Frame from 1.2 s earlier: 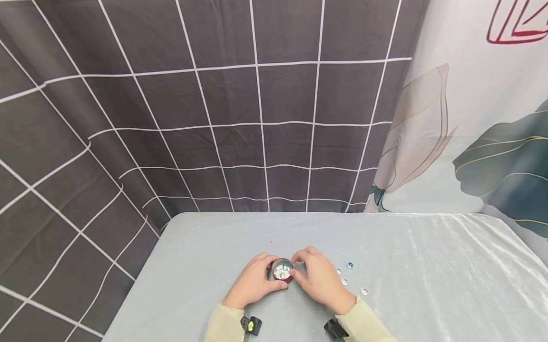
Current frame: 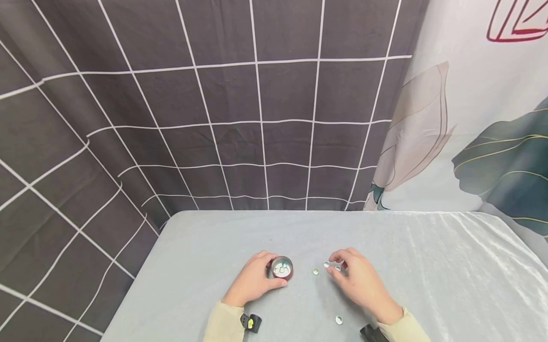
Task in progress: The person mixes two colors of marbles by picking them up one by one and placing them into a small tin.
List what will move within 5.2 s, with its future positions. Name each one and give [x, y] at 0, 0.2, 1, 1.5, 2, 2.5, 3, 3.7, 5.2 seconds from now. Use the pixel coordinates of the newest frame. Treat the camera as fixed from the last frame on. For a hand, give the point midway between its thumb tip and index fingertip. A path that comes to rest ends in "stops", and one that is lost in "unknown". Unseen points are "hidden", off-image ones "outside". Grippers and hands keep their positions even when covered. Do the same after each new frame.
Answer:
clear flat glass marble: [363, 289] [363, 289] [363, 289] [363, 289] [363, 289] [363, 289] [364, 289] [364, 287] [347, 278]
right hand: [333, 267] [338, 270] [361, 286] [367, 293] [368, 293] [368, 294] [369, 294] [368, 294] [351, 283]

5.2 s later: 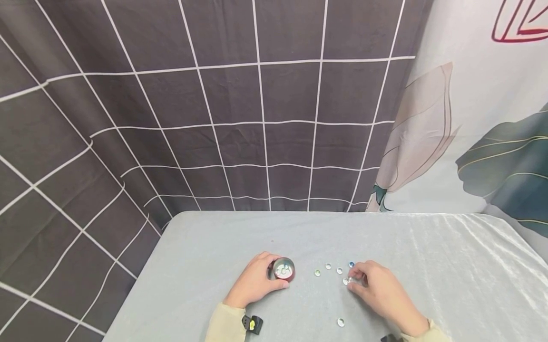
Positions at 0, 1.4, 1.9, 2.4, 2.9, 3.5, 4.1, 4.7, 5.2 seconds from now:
clear flat glass marble: [349, 279] [329, 276] [319, 273] [312, 271] [306, 270] [296, 267] [291, 267] stops
right hand: [354, 285] [332, 279] [324, 277] [315, 276] [309, 274] [299, 271] [294, 271] stops

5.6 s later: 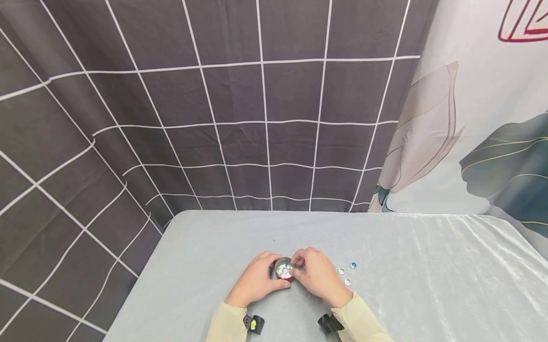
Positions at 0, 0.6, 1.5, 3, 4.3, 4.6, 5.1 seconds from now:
right hand: [295, 271] [302, 269] [320, 269] [344, 298] [350, 329] stops

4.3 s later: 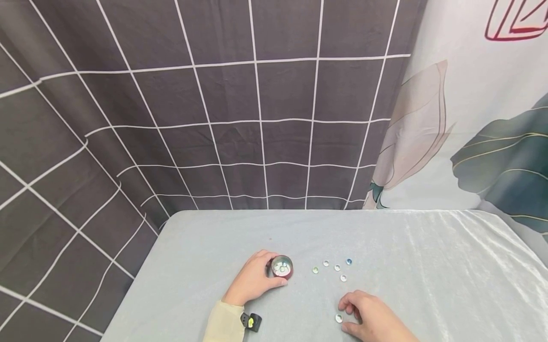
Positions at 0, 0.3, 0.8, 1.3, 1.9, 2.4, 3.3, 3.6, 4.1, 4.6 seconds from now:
clear flat glass marble: [338, 318] [338, 318] [338, 318] [337, 317] [339, 314] [338, 309] [330, 294] [327, 287] [320, 277] [314, 271]
right hand: [346, 324] [346, 324] [345, 325] [344, 325] [344, 322] [343, 315] [336, 298] [332, 293] [324, 281] [318, 275]

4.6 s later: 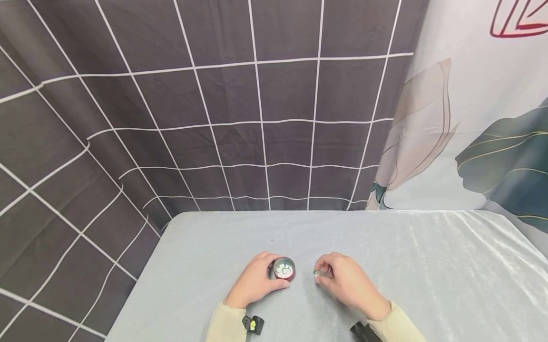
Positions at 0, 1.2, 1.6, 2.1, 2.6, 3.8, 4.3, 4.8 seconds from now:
clear flat glass marble: [316, 273] [298, 267] [294, 266] [292, 265] [289, 268] hidden hidden hidden
right hand: [320, 277] [303, 271] [297, 271] [296, 271] [296, 271] [310, 271] [319, 272] [331, 275]

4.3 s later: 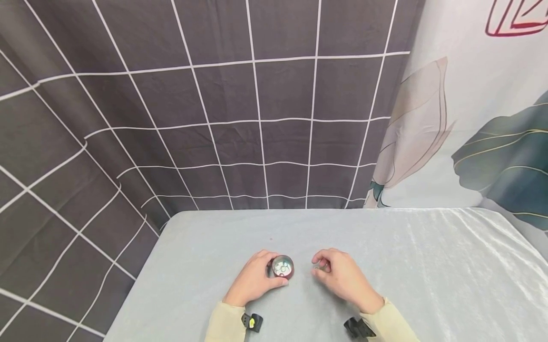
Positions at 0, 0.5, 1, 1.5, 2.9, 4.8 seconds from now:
right hand: [317, 270] [329, 273] [337, 276] [344, 277] [348, 283] [348, 282]

